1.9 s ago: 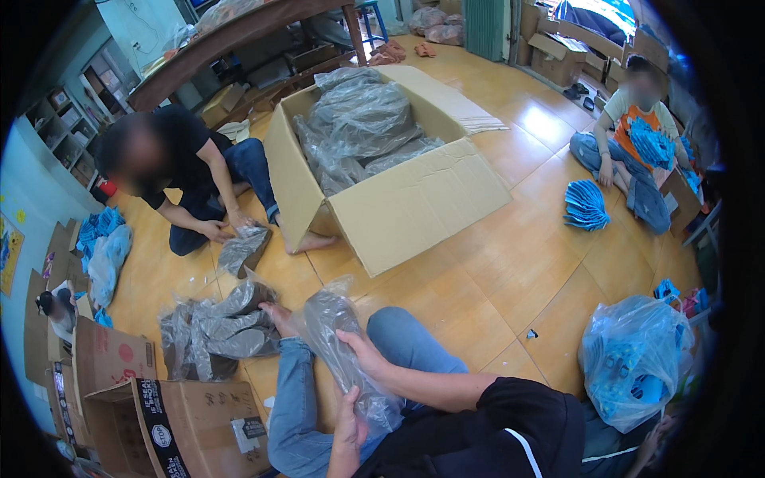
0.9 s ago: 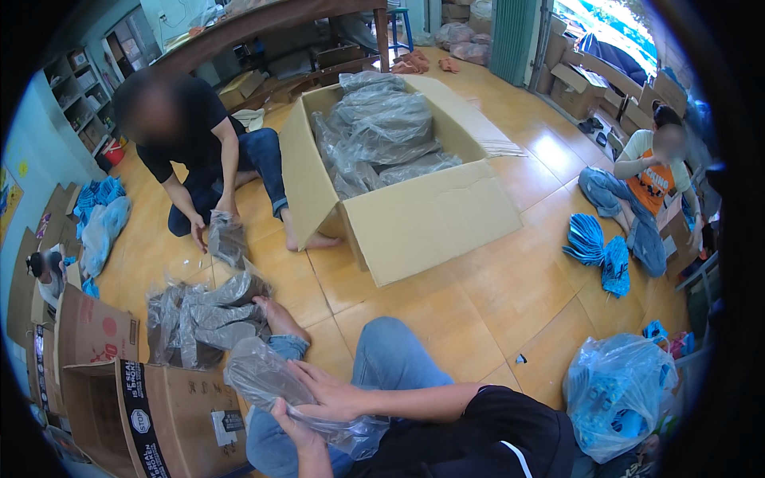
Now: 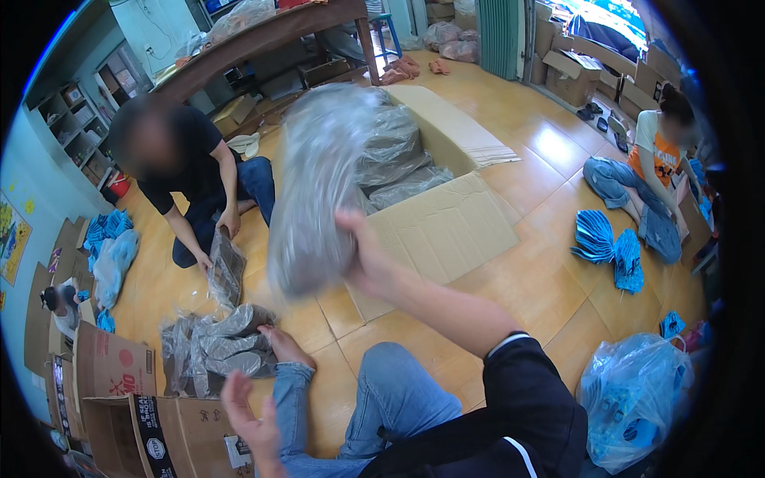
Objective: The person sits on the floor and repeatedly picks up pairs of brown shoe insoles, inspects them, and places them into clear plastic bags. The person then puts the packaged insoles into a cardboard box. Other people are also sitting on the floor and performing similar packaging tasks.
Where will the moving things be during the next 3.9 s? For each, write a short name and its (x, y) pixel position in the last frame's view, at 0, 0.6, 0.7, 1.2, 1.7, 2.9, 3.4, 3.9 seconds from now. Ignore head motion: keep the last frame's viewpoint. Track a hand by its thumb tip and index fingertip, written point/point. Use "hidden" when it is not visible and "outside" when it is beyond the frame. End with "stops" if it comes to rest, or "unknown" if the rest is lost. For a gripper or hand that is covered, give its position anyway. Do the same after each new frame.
bagged bundle of brown insoles: (317, 197) (413, 154) (400, 148) (395, 148) (384, 147) (386, 157) stops
left hand: (271, 398)/(233, 372) (311, 398)/(295, 384) (313, 397)/(297, 383) (321, 397)/(307, 384) (311, 427)/(297, 415) (294, 442)/(288, 432) (303, 418)/(299, 410) (242, 364)/(253, 372)
right hand: (340, 218)/(314, 216) (390, 140)/(404, 168) (390, 147)/(411, 173) (391, 138)/(418, 161) (361, 119)/(386, 116) (428, 308)/(421, 318) (374, 334)/(354, 350) (369, 338)/(350, 354)

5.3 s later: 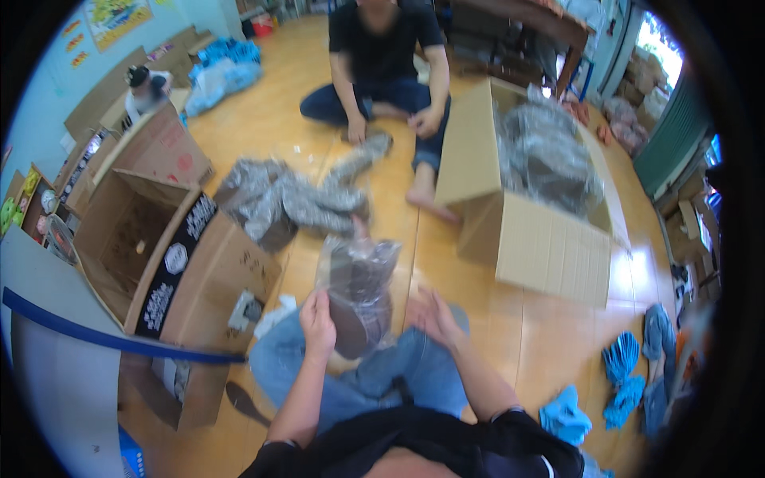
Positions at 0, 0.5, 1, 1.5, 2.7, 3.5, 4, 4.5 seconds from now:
clear plastic bag: (359, 293) (377, 328) (382, 355) (390, 344) (373, 343) (354, 355) (349, 351) (382, 293)
thick stack of brown insoles: (357, 305) (378, 331) (380, 355) (384, 344) (371, 341) (351, 354) (349, 348) (377, 294)
left hand: (322, 291)/(334, 287) (354, 337)/(357, 331) (372, 360)/(365, 341) (352, 374)/(362, 352) (385, 360)/(383, 326) (391, 354)/(384, 315) (444, 337)/(456, 306) (367, 315)/(335, 298)
right hand: (436, 287)/(417, 287) (412, 293)/(397, 293) (394, 318)/(385, 315) (400, 308)/(394, 304) (374, 351)/(378, 341) (369, 348)/(368, 336) (381, 345)/(372, 335) (410, 305)/(391, 284)

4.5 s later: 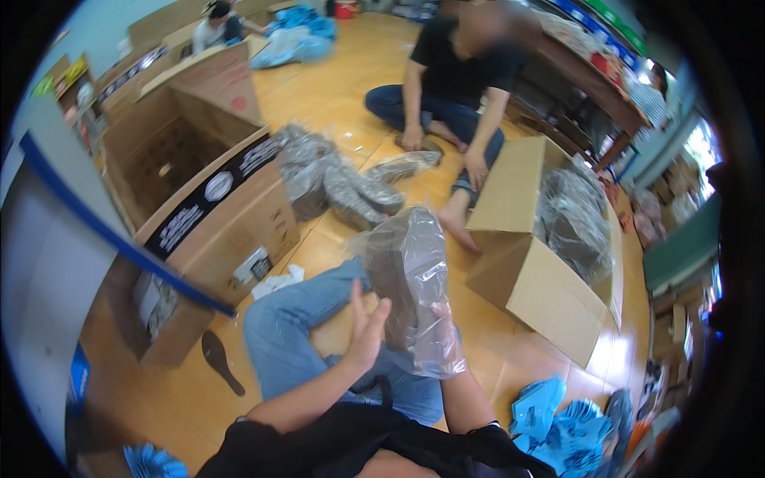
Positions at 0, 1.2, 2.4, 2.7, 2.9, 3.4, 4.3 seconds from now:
clear plastic bag: (410, 287) (392, 320) (292, 269) (294, 276) stops
thick stack of brown insoles: (404, 287) (390, 326) (485, 298) (469, 290) (459, 284) (395, 293) (375, 337)
left hand: (390, 302)/(358, 280) (346, 248)/(349, 254) (227, 304)/(236, 302) (230, 318)/(238, 317) (250, 300)/(234, 287) (357, 291)/(387, 276) (339, 308)/(377, 302)
right hand: (432, 306)/(415, 283) (425, 319)/(406, 307) (506, 312)/(480, 284) (506, 307)/(479, 277) (494, 312)/(468, 279) (383, 346)/(430, 282) (435, 213)/(385, 226)

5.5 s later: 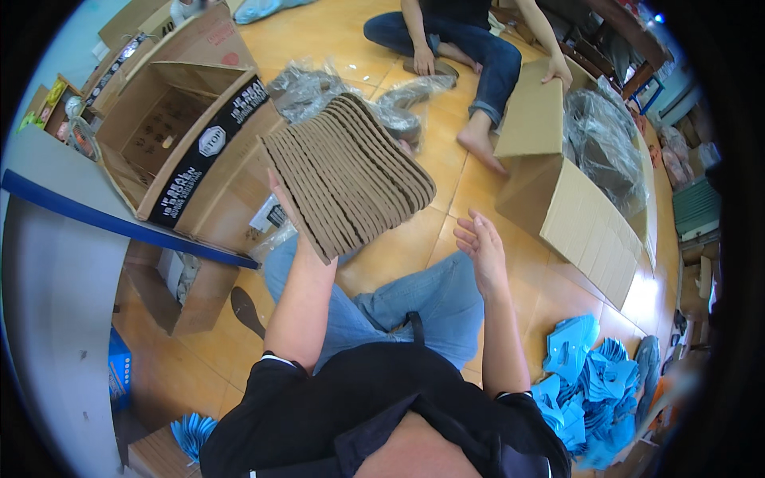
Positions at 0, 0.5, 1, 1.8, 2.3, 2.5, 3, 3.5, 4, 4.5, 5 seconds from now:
thick stack of brown insoles: (347, 177) (333, 128) (413, 183) (459, 220) (476, 242) (488, 249) (491, 239) (369, 233) (361, 252) (346, 268) (324, 272)
small stack of brown insoles: hidden hidden hidden hidden (434, 202) (418, 185) (431, 225) (445, 224) stops
small stack of brown insoles: hidden hidden hidden hidden hidden hidden hidden hidden hidden (260, 204) (409, 248)
left hand: (276, 168)/(308, 144) (244, 133)/(289, 93) (372, 261)/(383, 167) (443, 223)/(425, 170) (434, 220)/(426, 180) (413, 205)/(409, 177) (433, 222)/(426, 211) (353, 220)/(389, 211) (319, 234)/(358, 217) (321, 244)/(359, 227) (317, 249)/(341, 229)
right hand: (479, 219)/(469, 213) (475, 220)/(474, 206) (385, 290)/(470, 167) (521, 230)/(467, 193) (520, 247)/(468, 213) (525, 249)/(474, 218) (522, 254)/(496, 230) (383, 275)/(413, 211) (390, 267)/(403, 226) (388, 269)/(402, 231) (400, 257)/(420, 250)

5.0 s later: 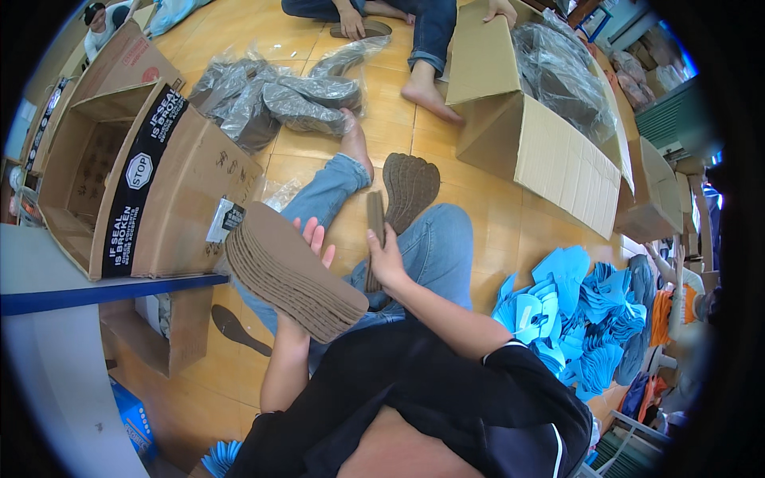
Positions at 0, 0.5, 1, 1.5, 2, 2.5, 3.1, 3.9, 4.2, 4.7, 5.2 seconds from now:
thick stack of brown insoles: (293, 272) (296, 274) (287, 269) (298, 255) (314, 249) (316, 254) (334, 236) (350, 224) (347, 220) (358, 211) hidden
small stack of brown insoles: (409, 189) (409, 189) (400, 191) (391, 191) (375, 178) (386, 187) (392, 192) (390, 194) (398, 183) (418, 164) (292, 165)
small stack of brown insoles: (375, 233) (352, 214) (354, 202) (354, 202) (354, 202) (354, 202) (354, 202) hidden hidden hidden hidden
left hand: (278, 251)/(298, 221) (272, 253)/(303, 223) (255, 248)/(295, 216) (261, 235)/(312, 204) (279, 230)/(332, 194) (296, 240)/(314, 222) (338, 238)/(329, 219) (362, 250)/(358, 217) (352, 237)/(352, 215) (364, 215)/(344, 196) (261, 196)/(288, 145)
right hand: (369, 232)/(388, 219) (353, 228)/(369, 209) (396, 179)/(426, 167) (391, 179)/(412, 169) (349, 259)/(360, 199) (371, 218)/(392, 168) (401, 184)/(414, 182) (388, 186)/(394, 188) (396, 177)/(415, 175) (431, 168)/(429, 149) (413, 170)/(400, 143)

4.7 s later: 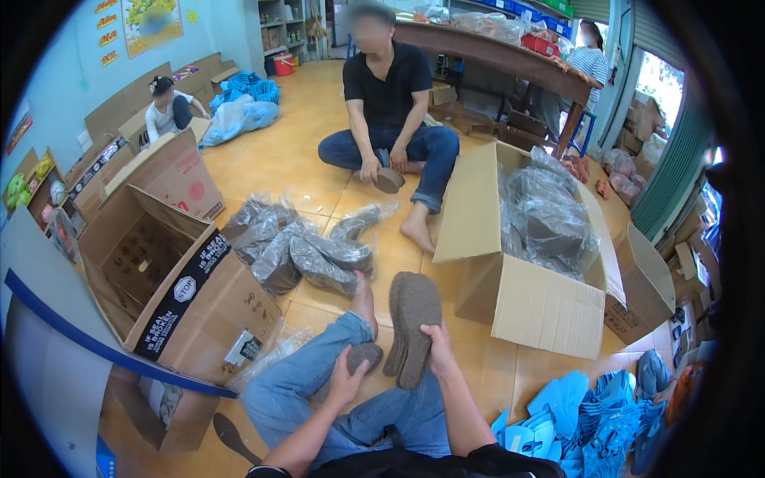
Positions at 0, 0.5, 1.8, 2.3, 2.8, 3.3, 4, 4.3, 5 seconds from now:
thick stack of brown insoles: (359, 362) hidden (319, 396) (319, 396) (319, 396) (319, 396) (319, 396) hidden hidden
small stack of brown insoles: (412, 325) (307, 325) (379, 369) (352, 362) (374, 364) (338, 360) (342, 369) stops
single brown patterned insole: hidden hidden hidden hidden hidden hidden (371, 367) (402, 348) (411, 352)
left hand: (365, 366)/(349, 347) (282, 343)/(306, 308) (326, 356)/(367, 340) (367, 372)/(344, 336) (377, 382)/(339, 351) (327, 345)/(344, 333) (349, 388)/(351, 357) (338, 384)/(347, 358) (337, 379)/(343, 355)
right hand: (423, 328)/(424, 311) (398, 336)/(393, 311) (375, 405)/(419, 357) (421, 354)/(412, 339) (377, 373)/(400, 334) (375, 395)/(384, 363) (371, 379)/(371, 351) (397, 365)/(405, 333) (404, 358)/(413, 332)

